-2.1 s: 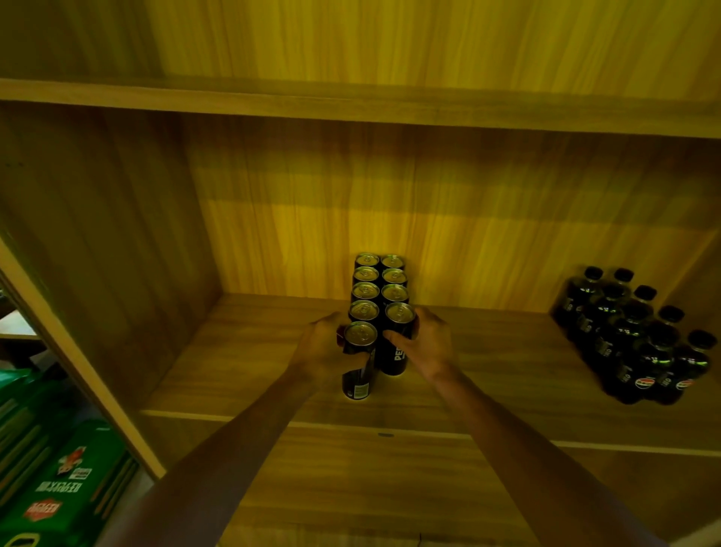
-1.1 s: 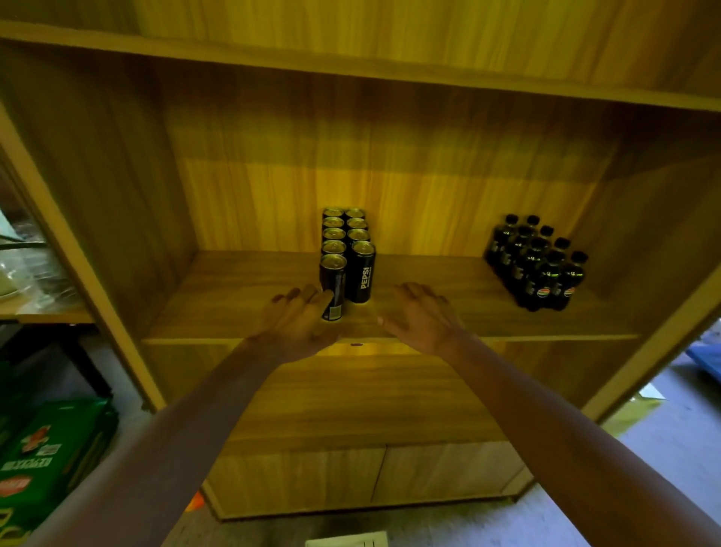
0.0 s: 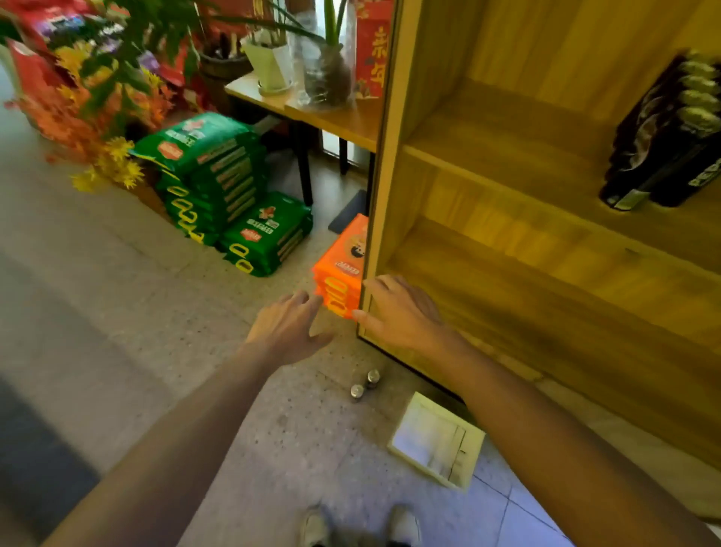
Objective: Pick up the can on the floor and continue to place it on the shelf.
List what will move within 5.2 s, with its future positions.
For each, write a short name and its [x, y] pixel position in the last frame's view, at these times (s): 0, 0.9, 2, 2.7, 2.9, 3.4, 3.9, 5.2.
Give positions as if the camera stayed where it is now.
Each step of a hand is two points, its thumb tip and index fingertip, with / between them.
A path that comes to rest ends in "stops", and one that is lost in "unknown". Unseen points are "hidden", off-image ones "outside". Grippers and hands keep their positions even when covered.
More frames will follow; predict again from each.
black Pepsi can: [357, 392] [357, 392] [361, 377] [577, 178] [666, 161] [698, 171] [676, 173] [677, 172]
black Pepsi can: [373, 379] [373, 379] [383, 372] [625, 222] outside outside [720, 202] [700, 180]
left hand: [339, 338]/[324, 305] [357, 407]/[347, 392] [365, 383]/[361, 367] [598, 190]/[592, 146] [691, 172]/[685, 129] outside outside/[679, 153] [719, 163]/[692, 129]
right hand: [355, 317]/[368, 294] [375, 397]/[383, 385] [378, 374]/[386, 356] [630, 204]/[654, 179] outside outside outside [707, 167]/outside

